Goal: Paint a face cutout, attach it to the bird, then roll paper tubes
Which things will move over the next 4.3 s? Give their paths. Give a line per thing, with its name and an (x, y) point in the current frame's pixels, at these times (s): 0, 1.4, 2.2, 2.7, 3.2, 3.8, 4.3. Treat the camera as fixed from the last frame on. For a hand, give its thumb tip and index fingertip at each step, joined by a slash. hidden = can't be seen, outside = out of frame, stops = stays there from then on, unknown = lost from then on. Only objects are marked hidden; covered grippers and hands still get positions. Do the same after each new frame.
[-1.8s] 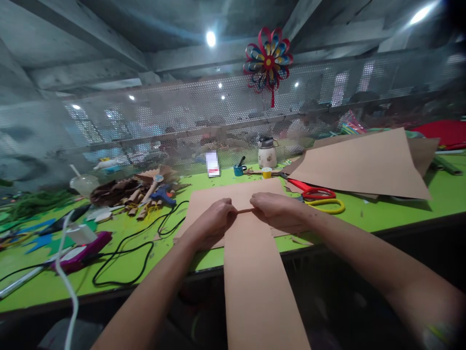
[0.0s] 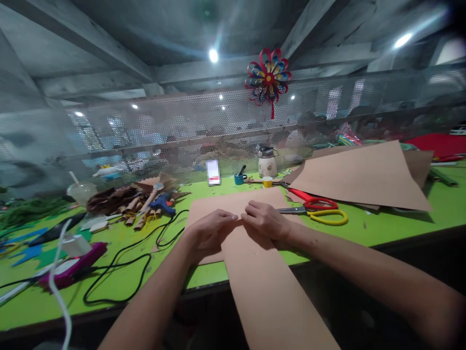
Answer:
long tan paper strip: (268, 284) (268, 284) (258, 286) (256, 285) (256, 282) (265, 279) (263, 279)
left hand: (240, 220)/(238, 228) (248, 221)/(247, 229) (246, 224)/(238, 231) (247, 223)/(238, 230) (248, 226)/(238, 232) (236, 222)/(228, 230) (242, 222)/(232, 231)
right hand: (247, 218)/(249, 223) (246, 219)/(257, 221) (250, 222)/(262, 226) (252, 221)/(264, 225) (248, 225)/(256, 230) (255, 220)/(261, 223) (250, 221)/(253, 226)

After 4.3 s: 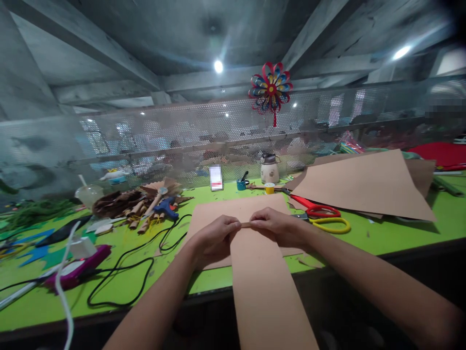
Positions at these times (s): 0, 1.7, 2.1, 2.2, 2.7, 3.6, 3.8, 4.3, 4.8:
long tan paper strip: (265, 286) (251, 287) (248, 288) (248, 288) (253, 287) (250, 294) (250, 294) (246, 293) (250, 285)
left hand: (245, 227)/(234, 236) (244, 227)/(239, 233) (243, 233)/(236, 238) (243, 233)/(237, 239) (243, 230)/(238, 238) (240, 230)/(230, 238) (238, 232)/(231, 238) (237, 226)/(225, 232) (236, 220)/(225, 230)
right hand: (252, 227)/(256, 232) (249, 226)/(252, 233) (249, 231)/(258, 237) (248, 232)/(257, 237) (250, 230)/(259, 236) (255, 233)/(264, 235) (255, 231)/(264, 233) (255, 230)/(265, 232) (255, 224)/(266, 227)

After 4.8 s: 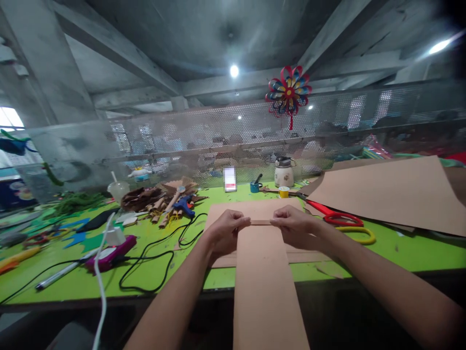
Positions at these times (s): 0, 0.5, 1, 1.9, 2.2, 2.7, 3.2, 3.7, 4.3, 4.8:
long tan paper strip: (266, 286) (268, 284) (269, 283) (271, 284) (271, 284) (268, 282) (271, 280) (282, 277) (282, 273) (259, 265)
left hand: (252, 220)/(241, 230) (257, 227)/(246, 236) (257, 231)/(248, 238) (262, 233)/(254, 239) (266, 233)/(257, 240) (262, 229)/(253, 235) (260, 226)/(263, 225) (259, 220)/(264, 226) (271, 226)/(274, 226) (259, 211)/(260, 217)
right hand: (272, 226)/(283, 230) (272, 232)/(281, 234) (270, 232)/(275, 235) (263, 232)/(271, 238) (263, 232)/(271, 237) (265, 228)/(272, 232) (269, 225)/(276, 227) (268, 215)/(265, 213) (272, 219)/(268, 215) (271, 211)/(270, 212)

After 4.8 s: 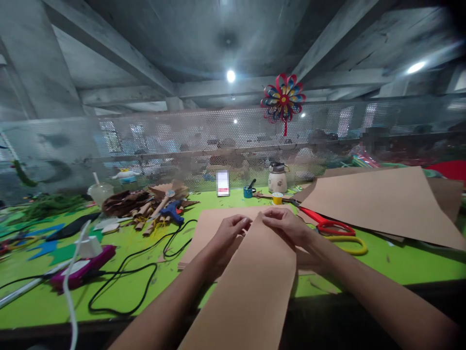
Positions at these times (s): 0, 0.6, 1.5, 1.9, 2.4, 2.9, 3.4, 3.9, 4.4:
long tan paper strip: (251, 282) (276, 281) (242, 249) (241, 247) (243, 252) (243, 253) (242, 254) (246, 261) (258, 281)
left hand: (252, 221)/(253, 227) (255, 227)/(253, 225) (232, 226)/(237, 229) (236, 228)/(237, 233) (238, 232)/(239, 234) (237, 231)/(238, 235) (237, 233)/(237, 235) (235, 230)/(237, 233) (240, 241)/(245, 244)
right hand: (265, 221)/(264, 222) (252, 225)/(252, 228) (249, 226)/(249, 233) (245, 227)/(247, 233) (246, 229)/(248, 236) (245, 230)/(246, 236) (245, 232)/(245, 234) (249, 230)/(248, 234) (256, 239)/(254, 243)

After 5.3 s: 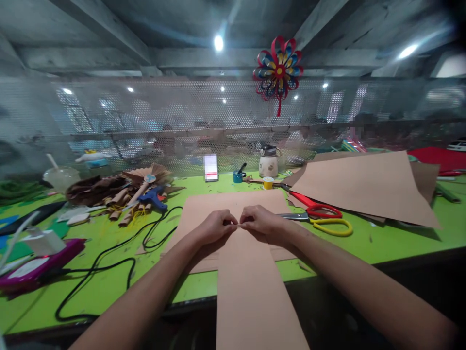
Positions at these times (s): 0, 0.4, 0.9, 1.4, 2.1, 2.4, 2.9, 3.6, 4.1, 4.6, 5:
long tan paper strip: (252, 287) (253, 294) (256, 302) (264, 304) (250, 307) (250, 307) (247, 309) (246, 289) (250, 292) stops
left hand: (237, 226)/(238, 228) (239, 228)/(236, 229) (235, 229)/(232, 229) (236, 228)/(236, 231) (228, 232)/(230, 233) (224, 229)/(227, 234) (227, 231)/(223, 238) (238, 211)/(227, 223) (238, 223)/(231, 231) (246, 225)/(243, 232) (245, 224)/(238, 234)
right hand: (243, 226)/(240, 226) (245, 226)/(243, 227) (249, 228)/(249, 230) (245, 227)/(248, 229) (255, 228)/(258, 230) (255, 228)/(258, 230) (257, 231)/(257, 233) (251, 221)/(249, 223) (254, 223)/(247, 221) (250, 223)/(254, 232) (252, 223)/(258, 231)

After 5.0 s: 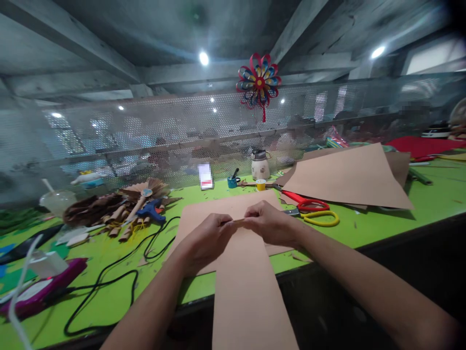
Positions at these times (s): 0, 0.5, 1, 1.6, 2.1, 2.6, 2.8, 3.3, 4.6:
long tan paper strip: (248, 285) (262, 281) (267, 281) (254, 283) (253, 284) (251, 286) (257, 286) (255, 284) (217, 287)
left hand: (239, 224)/(234, 235) (241, 223)/(241, 233) (240, 224)/(232, 235) (242, 225)/(240, 232) (238, 228)/(232, 234) (228, 228)/(224, 233) (229, 226)/(221, 236) (228, 223)/(221, 231) (233, 211)/(237, 209)
right hand: (245, 223)/(252, 230) (243, 222)/(249, 229) (245, 223)/(248, 229) (241, 224)/(251, 230) (248, 227)/(257, 229) (249, 225)/(257, 227) (251, 221)/(261, 224) (251, 215)/(260, 222) (246, 216)/(239, 210)

